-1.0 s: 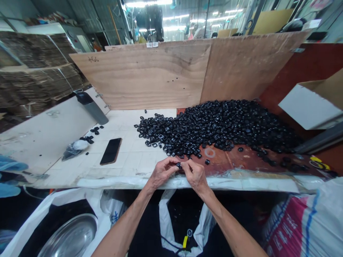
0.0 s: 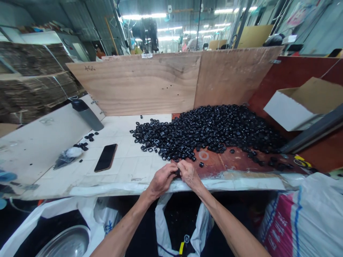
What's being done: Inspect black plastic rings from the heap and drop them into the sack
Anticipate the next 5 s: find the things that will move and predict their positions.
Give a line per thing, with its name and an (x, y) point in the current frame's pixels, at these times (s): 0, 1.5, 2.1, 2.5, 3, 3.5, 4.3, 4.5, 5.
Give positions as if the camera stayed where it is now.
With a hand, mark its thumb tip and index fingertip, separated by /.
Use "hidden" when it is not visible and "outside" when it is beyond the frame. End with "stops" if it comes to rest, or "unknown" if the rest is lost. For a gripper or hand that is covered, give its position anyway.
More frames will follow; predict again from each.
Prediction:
black plastic ring: hidden hidden hidden hidden (184, 167) (182, 167) (177, 165) stops
left hand: (174, 173)/(178, 170) (174, 179)/(175, 172) (182, 168)/(183, 163) (171, 168)/(172, 167) (168, 162)/(169, 159) (169, 169)/(169, 165) (178, 169)/(177, 164) stops
right hand: (179, 164)/(179, 171) (182, 173)/(181, 171) (194, 170)/(192, 165) (180, 169)/(179, 167) (184, 168)/(181, 168) (181, 168)/(180, 166) (179, 167)/(180, 162) (180, 166)/(178, 165) (181, 166)/(178, 167)

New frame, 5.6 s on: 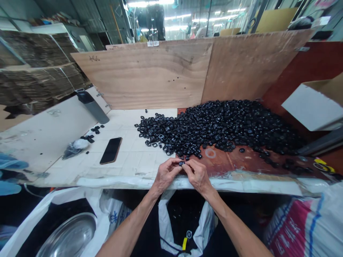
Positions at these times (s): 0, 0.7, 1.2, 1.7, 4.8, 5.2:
black plastic ring: (181, 163) (181, 163) (181, 163) (182, 179) hidden hidden
left hand: (182, 167)/(182, 163) (182, 166)/(181, 162) (182, 167)/(182, 162) (182, 181)/(185, 177) (184, 166)/(184, 159) (182, 164)/(183, 159)
right hand: (185, 165)/(183, 169) (184, 166)/(184, 171) (185, 166)/(185, 169) (187, 172)/(188, 175) (188, 164)/(183, 164) (184, 166)/(187, 169)

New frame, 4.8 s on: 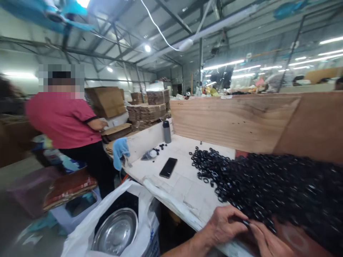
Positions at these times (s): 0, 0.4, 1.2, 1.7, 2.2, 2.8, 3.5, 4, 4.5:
black plastic ring: (247, 223) (246, 221) (250, 226) (248, 228) (252, 233) hidden hidden hidden hidden
left hand: (248, 226)/(247, 216) (244, 222)/(246, 216) (249, 229)/(251, 225) (250, 233)/(247, 226) (250, 239)/(251, 236) (240, 208)/(245, 208) (241, 227)/(246, 221) (248, 230)/(241, 219) (248, 230)/(247, 222)
right hand: (254, 228)/(245, 222) (247, 227)/(250, 235) (254, 224)/(255, 241) (255, 237)/(251, 233) (255, 239)/(253, 238) (271, 229)/(267, 225) (262, 233)/(260, 232) (254, 230)/(250, 223) (252, 229)/(251, 223)

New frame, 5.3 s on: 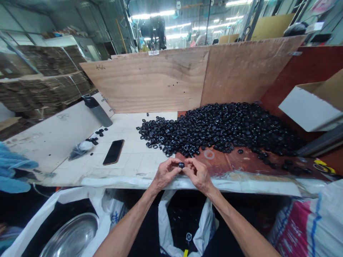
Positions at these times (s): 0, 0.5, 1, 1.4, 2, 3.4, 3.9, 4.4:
black plastic ring: (181, 165) (182, 166) (183, 172) (183, 187) hidden hidden hidden hidden
left hand: (181, 169)/(181, 164) (182, 170)/(182, 165) (184, 176)/(183, 172) (180, 194)/(185, 187) (181, 166)/(181, 163) (183, 167)/(182, 162) stops
right hand: (184, 168)/(186, 172) (185, 166)/(185, 171) (186, 173)/(184, 173) (186, 184)/(186, 192) (191, 158)/(191, 157) (187, 165)/(183, 162) (186, 165)/(184, 164) (186, 164)/(184, 165)

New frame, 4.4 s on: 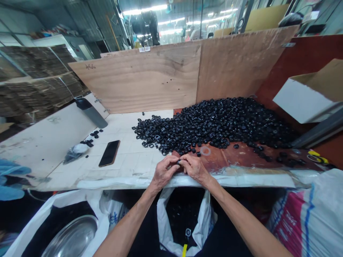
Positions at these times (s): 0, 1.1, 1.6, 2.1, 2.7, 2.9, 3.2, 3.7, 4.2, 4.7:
black plastic ring: (178, 161) (177, 161) (177, 161) (178, 177) hidden hidden hidden hidden hidden hidden
black plastic ring: hidden hidden hidden hidden (195, 157) (193, 161) (190, 164) (186, 163) (186, 164) (183, 168)
left hand: (178, 166)/(179, 162) (178, 165)/(177, 160) (178, 164)/(177, 160) (175, 181)/(179, 176) (176, 159)/(178, 157) (173, 161)/(173, 159) (170, 157)/(171, 153) (161, 147)/(150, 136) (177, 154)/(170, 146) (177, 170)/(178, 168)
right hand: (181, 161)/(180, 163) (181, 161)/(182, 167) (181, 163)/(181, 163) (181, 175)/(181, 181) (196, 158)/(194, 158) (192, 161)/(190, 160) (189, 165)/(188, 165) (184, 165)/(184, 164) (186, 165)/(185, 163) (185, 169)/(183, 167)

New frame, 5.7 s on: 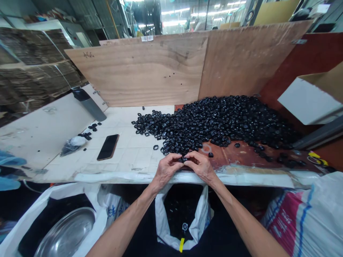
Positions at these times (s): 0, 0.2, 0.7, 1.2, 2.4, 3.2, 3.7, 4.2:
black plastic ring: (184, 159) (182, 161) (183, 161) (183, 161) (182, 161) (182, 169) hidden hidden
left hand: (183, 164)/(181, 158) (184, 165)/(183, 160) (184, 165)/(184, 161) (184, 166)/(184, 162) (182, 165)/(182, 161) (179, 173)/(182, 169) (184, 161)/(185, 154) (184, 161)/(186, 159)
right hand: (186, 162)/(185, 158) (187, 162)/(184, 159) (186, 162)/(184, 163) (186, 161)/(185, 158) (185, 164)/(187, 167) (184, 170)/(183, 171) (197, 157)/(194, 152) (192, 157)/(189, 156)

